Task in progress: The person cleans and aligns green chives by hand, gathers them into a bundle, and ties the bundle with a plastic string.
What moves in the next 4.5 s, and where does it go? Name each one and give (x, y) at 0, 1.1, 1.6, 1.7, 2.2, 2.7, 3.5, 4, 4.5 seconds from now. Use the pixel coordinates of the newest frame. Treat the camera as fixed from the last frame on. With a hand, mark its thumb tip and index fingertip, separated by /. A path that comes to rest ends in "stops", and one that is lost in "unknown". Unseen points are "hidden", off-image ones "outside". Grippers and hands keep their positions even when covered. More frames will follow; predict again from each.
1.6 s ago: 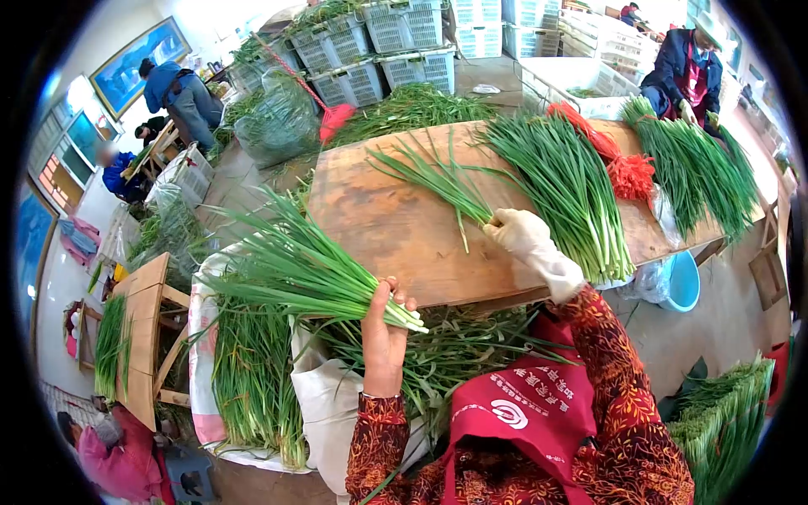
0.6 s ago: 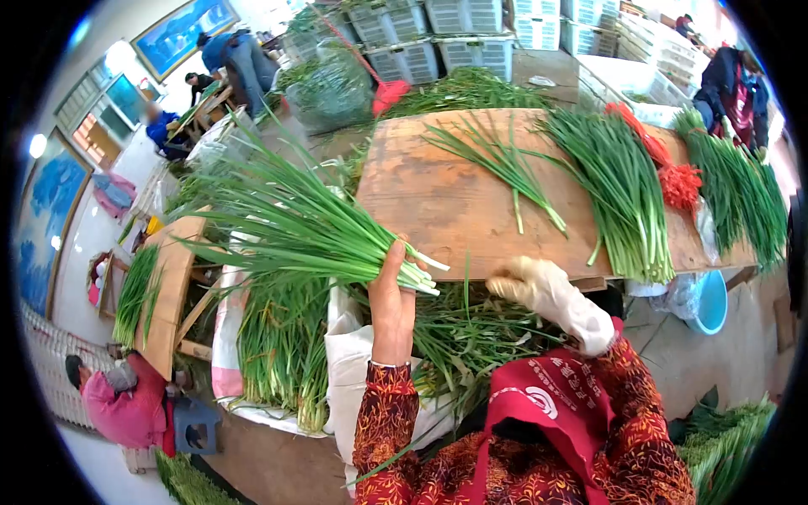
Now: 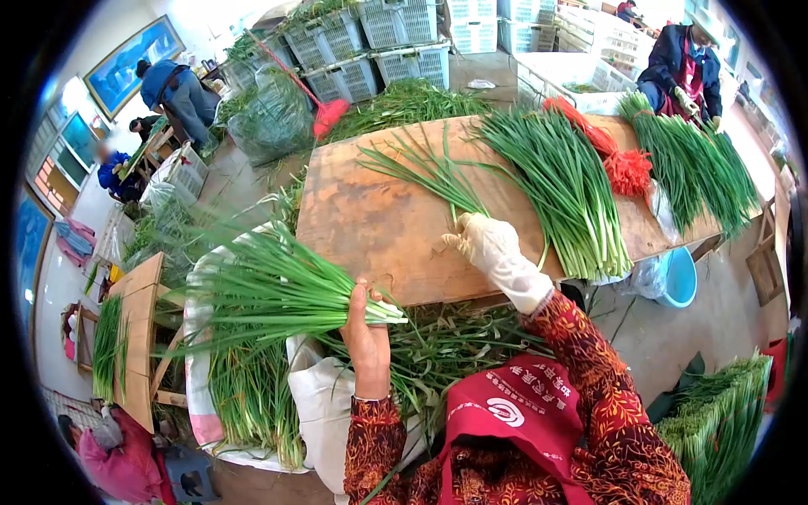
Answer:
small bunch of green chives: (293, 290) (301, 261) (300, 265) (290, 254) (322, 271) (297, 285) (302, 257) (249, 287) (285, 281)
single chive stalk: hidden (435, 207) (435, 207) (435, 207) (435, 207) (433, 201) (370, 250) (314, 289) (346, 297)
single chive stalk: (448, 187) (370, 275) (373, 284) (374, 270) hidden hidden hidden hidden hidden
left hand: (360, 289)/(353, 277) (373, 278)/(369, 265) (376, 288)/(364, 272) (368, 293)/(355, 279) (371, 299)/(374, 281) (347, 307)/(348, 286) (393, 283)/(386, 271) (302, 287)/(309, 278) (323, 293)/(328, 278)
right hand: (445, 243)/(460, 234) (538, 275)/(535, 289) (422, 315)/(428, 319) (426, 295)/(428, 303) (408, 321)/(411, 323) (495, 211)/(505, 208) (414, 292)/(419, 278) (450, 353)/(450, 344) (405, 316)/(398, 313)

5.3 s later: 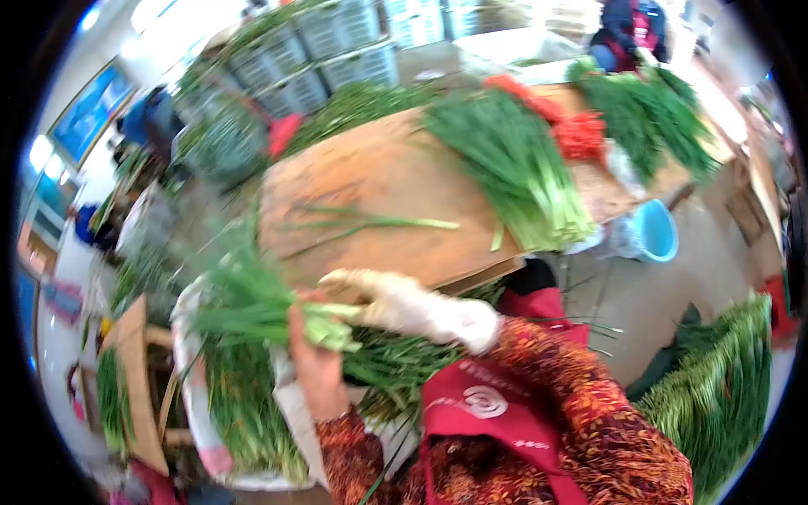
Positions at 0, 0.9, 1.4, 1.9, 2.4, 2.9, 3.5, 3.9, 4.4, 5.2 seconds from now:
small bunch of green chives: (263, 307) (218, 333) (309, 289) (331, 307) (329, 297) (348, 294) (329, 278) (357, 264) (363, 268) (355, 271)
single chive stalk: (385, 221) (378, 208) (358, 265) hidden hidden hidden hidden hidden hidden hidden
left hand: (292, 312)/(296, 293) (273, 336)/(270, 322) (367, 309)/(372, 296) (356, 329)/(382, 309) (377, 325)/(374, 312) (372, 323)/(398, 310) (371, 298)/(387, 267) (400, 271)/(419, 245) (414, 274)/(441, 244) (423, 277)/(435, 249)
right hand: (340, 311)/(334, 290) (420, 232)/(430, 231) (394, 300)/(394, 305) (398, 326)/(407, 318) (382, 325)/(395, 331) (403, 334)/(406, 347) (399, 325)/(403, 341) (489, 251)/(456, 231) (493, 228)/(457, 219) (465, 237)/(444, 211)

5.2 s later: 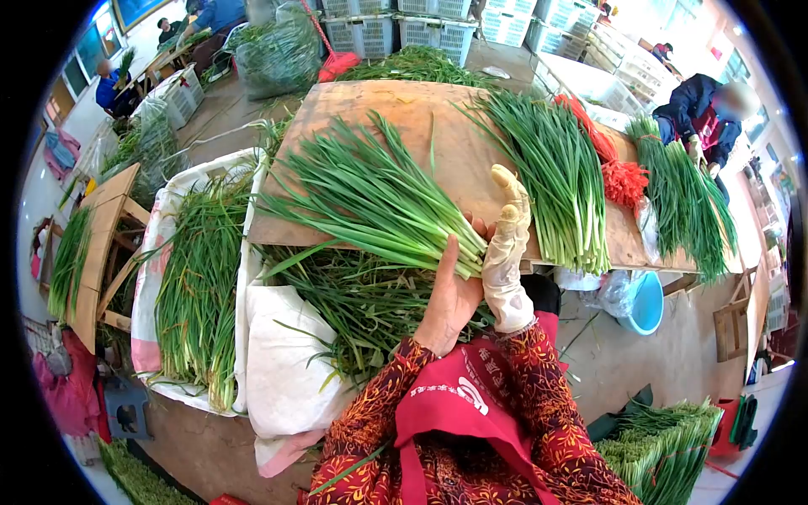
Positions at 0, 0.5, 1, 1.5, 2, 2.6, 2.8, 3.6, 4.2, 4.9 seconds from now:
small bunch of green chives: (381, 205) (376, 204) (376, 206) (371, 204) (374, 203) (381, 205) (383, 204) (374, 207) (405, 216) (405, 223)
left hand: (451, 237)/(469, 217) (437, 232)/(468, 217) (441, 239)/(471, 227) (436, 242)/(469, 230) (438, 244)/(468, 231) (444, 246)/(464, 230) (455, 254)/(465, 237) (454, 262)/(464, 254) (468, 288)/(480, 277) (449, 276)/(469, 258)
right hand: (518, 212)/(500, 182) (491, 231)/(489, 218) (471, 262)/(474, 251) (474, 267)/(464, 251) (468, 270)/(469, 257) (505, 269)/(502, 276) (491, 262)/(483, 285) (470, 296)/(463, 318) (461, 302)/(457, 315) (469, 306)/(446, 324)

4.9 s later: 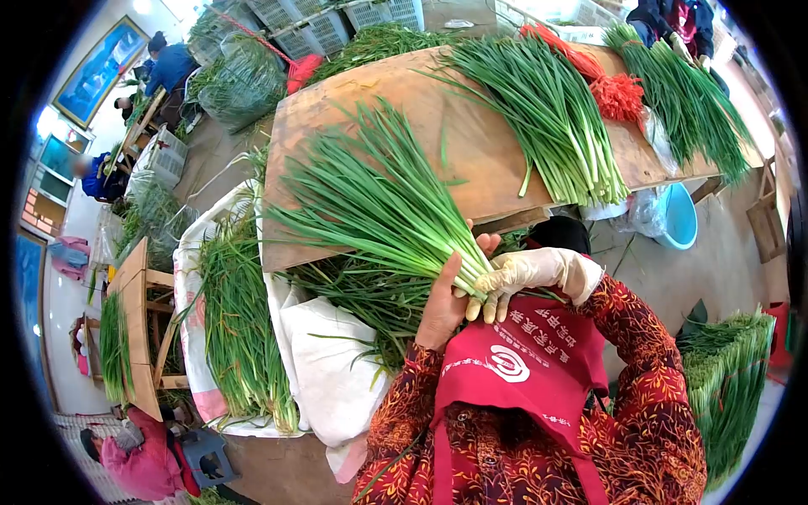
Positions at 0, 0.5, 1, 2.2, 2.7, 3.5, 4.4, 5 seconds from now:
small bunch of green chives: (394, 212) (384, 204) (442, 150) (572, 93) hidden hidden hidden hidden
large bundle of green chives: (540, 116) (540, 116) (540, 116) (540, 116) (528, 113) (537, 113) (481, 120) (483, 120)
left hand: (453, 252)/(472, 226) (466, 258)/(477, 235) (435, 193)/(476, 145) (613, 139)/(618, 142) (595, 136)/(608, 124) (538, 107)/(516, 111) (485, 111)/(467, 123) (483, 99)/(447, 112)
right hand: (481, 279)/(466, 300) (464, 272)/(467, 302) (522, 262)/(526, 290) (597, 164)/(591, 189) (614, 159)/(610, 137) (581, 131)/(571, 117) (513, 154)/(505, 127) (496, 125)/(505, 103)

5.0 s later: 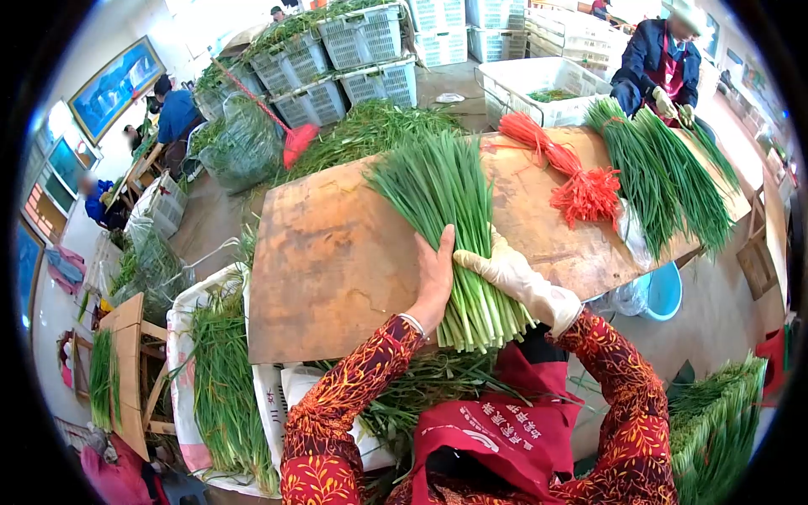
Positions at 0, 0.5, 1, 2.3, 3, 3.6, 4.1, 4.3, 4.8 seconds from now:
red plastic string: hidden hidden hidden hidden hidden (588, 189) (656, 189) (663, 230) (535, 375)
left hand: (448, 227)/(419, 230) (426, 225)/(416, 238) (399, 366)/(409, 346) (401, 353)/(404, 331) (601, 199)/(600, 182) (585, 193)/(582, 187) (642, 171)/(640, 181) (626, 199)/(626, 205) (527, 374)/(521, 360)
right hand: (457, 259)/(473, 224) (462, 253)/(472, 227) (466, 250)/(469, 227) (583, 222)/(582, 215) (580, 194)/(583, 189) (581, 199)/(583, 191) (578, 198)/(580, 191) (579, 202)/(580, 188) (551, 385)/(540, 368)

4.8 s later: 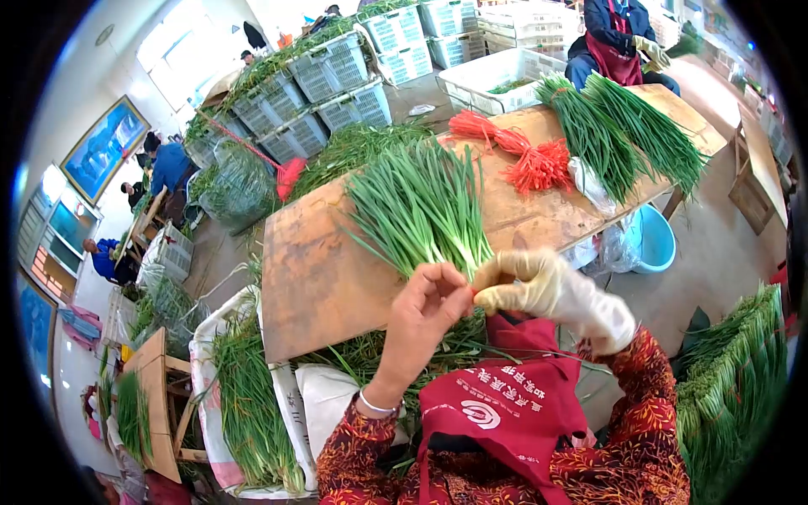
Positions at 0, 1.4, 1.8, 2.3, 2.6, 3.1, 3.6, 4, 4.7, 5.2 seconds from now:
large bundle of green chives: (427, 212) (427, 212) (427, 212) (427, 212) (427, 212) (419, 231) (422, 259) stops
red plastic string: (472, 293) (433, 353) (439, 357) (520, 279) (517, 277) (523, 276) (529, 274) (535, 272) hidden hidden
left hand: (464, 293)/(458, 282) (437, 363)/(428, 341) (438, 362)/(434, 354) (375, 301)/(383, 286) (381, 235)/(392, 232) (393, 246)/(399, 241) (375, 277)/(394, 272) (373, 288)/(390, 285) (446, 343)/(451, 331) (454, 342)/(459, 327)
right hand: (485, 297)/(479, 290) (438, 352)/(439, 346) (448, 362)/(452, 353) (516, 256)/(515, 262) (486, 206)/(493, 212) (464, 227)/(473, 231) (482, 245)/(490, 251) (511, 245)/(512, 254) (492, 311)/(483, 303) (485, 318)/(479, 316)

